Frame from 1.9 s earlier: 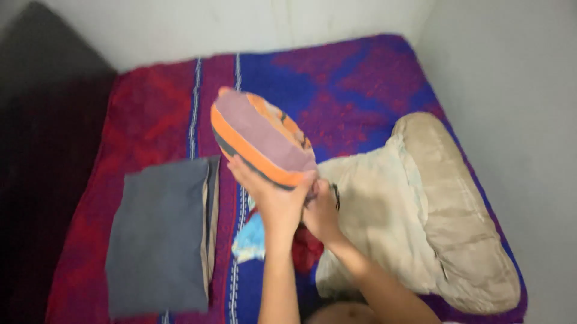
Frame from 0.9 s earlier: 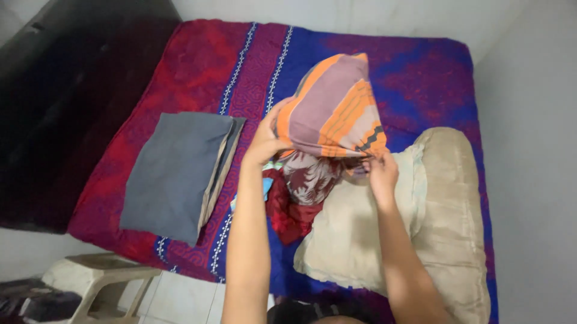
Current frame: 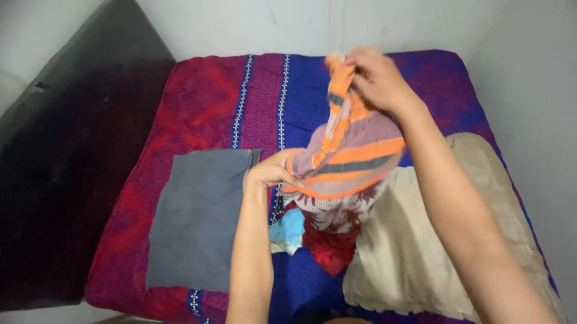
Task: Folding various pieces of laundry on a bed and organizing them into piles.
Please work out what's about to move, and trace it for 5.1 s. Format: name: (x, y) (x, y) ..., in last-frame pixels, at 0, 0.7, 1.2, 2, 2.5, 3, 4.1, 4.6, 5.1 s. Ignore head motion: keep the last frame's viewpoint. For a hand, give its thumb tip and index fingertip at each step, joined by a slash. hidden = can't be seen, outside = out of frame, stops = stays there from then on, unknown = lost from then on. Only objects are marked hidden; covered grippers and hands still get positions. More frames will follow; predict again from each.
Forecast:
orange and mauve striped pillowcase: (347, 144) (328, 105) (347, 129) (357, 121) (387, 128) (374, 124) (362, 111) (359, 107) (357, 114)
maroon leaf-patterned pillow: (335, 209) (333, 173) (345, 195) (364, 188) (379, 190) (366, 188) (358, 178) stops
left hand: (304, 188)/(316, 161) (289, 131)/(270, 119) (283, 120)/(287, 129) (348, 151)/(302, 133) (324, 144)/(318, 138) (318, 149)/(316, 150) (314, 146)/(315, 149) (320, 141)/(315, 149) (319, 149)/(316, 153)
right hand: (358, 77)/(346, 67) (371, 115)/(378, 106) (394, 138)/(400, 124) (404, 141)/(408, 130) (446, 159)/(444, 147) (427, 154)/(428, 152) (416, 144)/(417, 152) (409, 136)/(408, 138) (411, 145)/(412, 150)

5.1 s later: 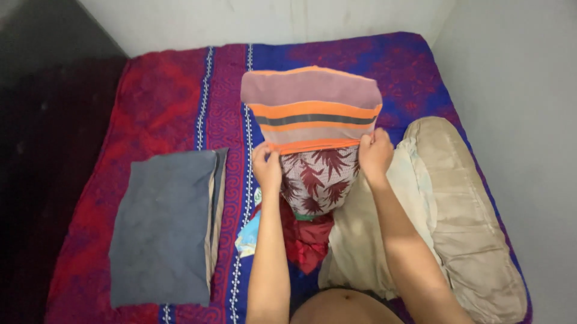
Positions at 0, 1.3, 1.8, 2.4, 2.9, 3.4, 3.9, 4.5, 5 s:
orange and mauve striped pillowcase: (312, 110) (334, 111) (330, 103) (342, 99) (349, 125) (353, 115) (323, 149) (309, 112) (324, 122)
maroon leaf-patterned pillow: (316, 176) (325, 181) (315, 178) (308, 170) (306, 191) (300, 197) (307, 203) (311, 175) (315, 180)
left hand: (277, 149)/(274, 154) (278, 142)/(270, 144) (361, 139)/(306, 110) (354, 145)/(333, 106) (306, 159)/(309, 117) (284, 178)/(286, 136) (282, 194)/(278, 150) (254, 125)/(253, 132) (265, 148)/(266, 146)
right hand: (370, 137)/(372, 143) (390, 142)/(389, 148) (362, 167)/(362, 172) (334, 171)/(339, 168) (341, 165)/(370, 139) (416, 79)/(413, 69) (355, 114)/(350, 104) (363, 137)/(365, 129) (376, 158)/(375, 156)

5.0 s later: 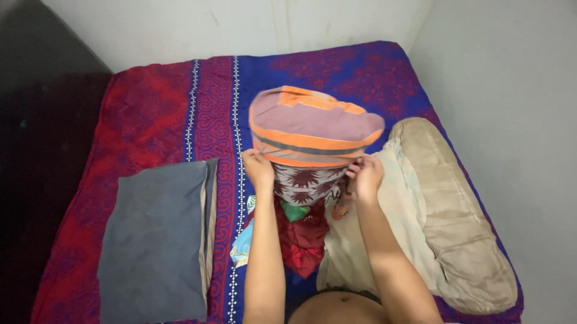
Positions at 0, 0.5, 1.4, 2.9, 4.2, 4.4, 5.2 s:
orange and mauve striped pillowcase: (313, 126) (299, 125) (309, 127) (271, 134) (306, 135) (299, 137) (322, 128)
maroon leaf-patterned pillow: (307, 183) (299, 183) (301, 185) (297, 185) (318, 193) (315, 194) (320, 189)
left hand: (257, 153)/(256, 152) (248, 151)/(251, 153) (256, 152)/(259, 154) (234, 162)/(217, 154) (276, 126)/(270, 112) (273, 132)/(269, 116) (252, 140)/(247, 131)
right hand: (364, 158)/(363, 157) (345, 151)/(346, 154) (349, 156)/(346, 159) (339, 157)/(352, 136) (369, 142)/(386, 120) (331, 174)/(341, 141) (422, 95)/(417, 95)

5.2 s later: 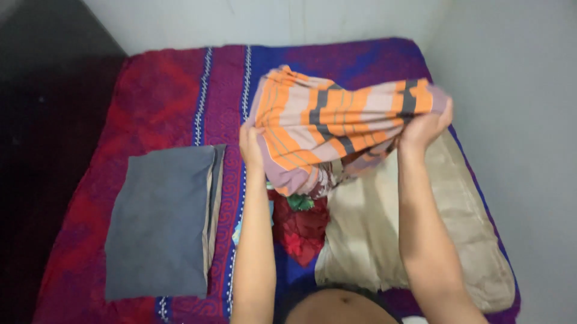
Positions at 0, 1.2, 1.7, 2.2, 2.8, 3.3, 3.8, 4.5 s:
orange and mauve striped pillowcase: (329, 121) (332, 118) (322, 131) (316, 125) (315, 142) (318, 136) (309, 138) (289, 141)
maroon leaf-patterned pillow: (323, 183) (328, 183) (310, 184) (308, 180) (298, 190) (295, 183) (292, 188) (287, 187)
left hand: (259, 131)/(255, 122) (308, 126)/(300, 114) (257, 136)/(262, 131) (260, 134)/(266, 131) (259, 159)/(259, 159) (257, 154)/(260, 152) (257, 159)/(258, 161) (244, 166)/(244, 166)
right hand: (430, 93)/(425, 93) (340, 177)/(358, 158) (359, 153)/(363, 156) (363, 148)/(371, 145) (354, 161)/(352, 160) (358, 161)/(357, 162) (346, 158)/(343, 154) (333, 158)/(335, 159)

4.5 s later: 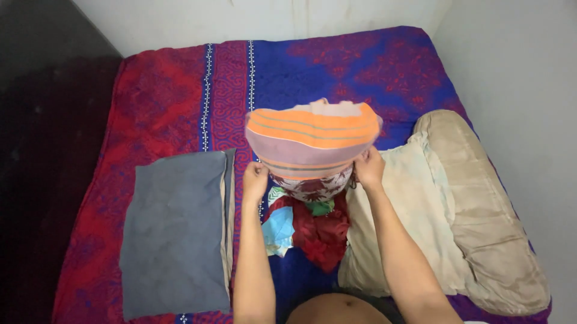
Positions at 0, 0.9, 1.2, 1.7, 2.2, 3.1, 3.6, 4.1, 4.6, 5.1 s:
orange and mauve striped pillowcase: (312, 139) (341, 150) (322, 151) (336, 146) (322, 121) (353, 132) (401, 127) (357, 144) (362, 130) (359, 120)
maroon leaf-patterned pillow: (312, 187) (314, 191) (313, 190) (339, 189) (339, 186) (349, 187) (352, 188) (354, 189) (359, 178) (354, 173)
left hand: (265, 168)/(264, 167) (279, 173)/(280, 171) (266, 170)/(269, 167) (316, 181)/(290, 171) (316, 137)/(287, 124) (329, 170)/(311, 128) (347, 182)/(342, 147) (318, 175)/(304, 133) (328, 128)/(322, 124) (304, 90)/(284, 94)
right hand: (361, 155)/(362, 155) (360, 168)/(357, 161) (364, 168)/(360, 159) (365, 169)/(365, 157) (334, 195)/(339, 174) (404, 160)/(404, 151) (451, 11)/outside (405, 96)/(388, 96) (415, 107)/(414, 106) (448, 121)/(436, 126)

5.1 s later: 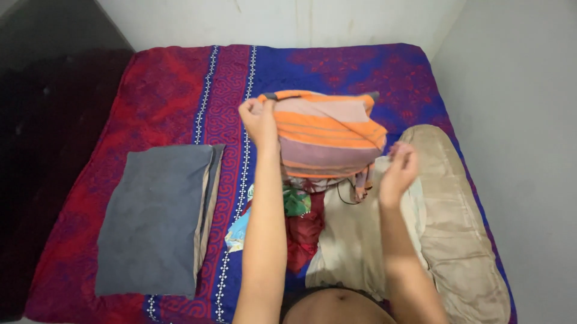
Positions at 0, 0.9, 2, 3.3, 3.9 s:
orange and mauve striped pillowcase: (325, 133) (310, 125) (299, 117) (295, 123) (294, 127)
maroon leaf-patterned pillow: (316, 184) (309, 193) (302, 194) (296, 202) (292, 202)
left hand: (273, 100)/(256, 102) (242, 151)/(245, 139) (260, 170)/(261, 168) (252, 172)/(260, 173) (249, 179)/(245, 179)
right hand: (404, 142)/(395, 146) (346, 178)/(360, 150) (332, 175)/(348, 161) (343, 166)/(335, 173) (342, 176)/(339, 179)

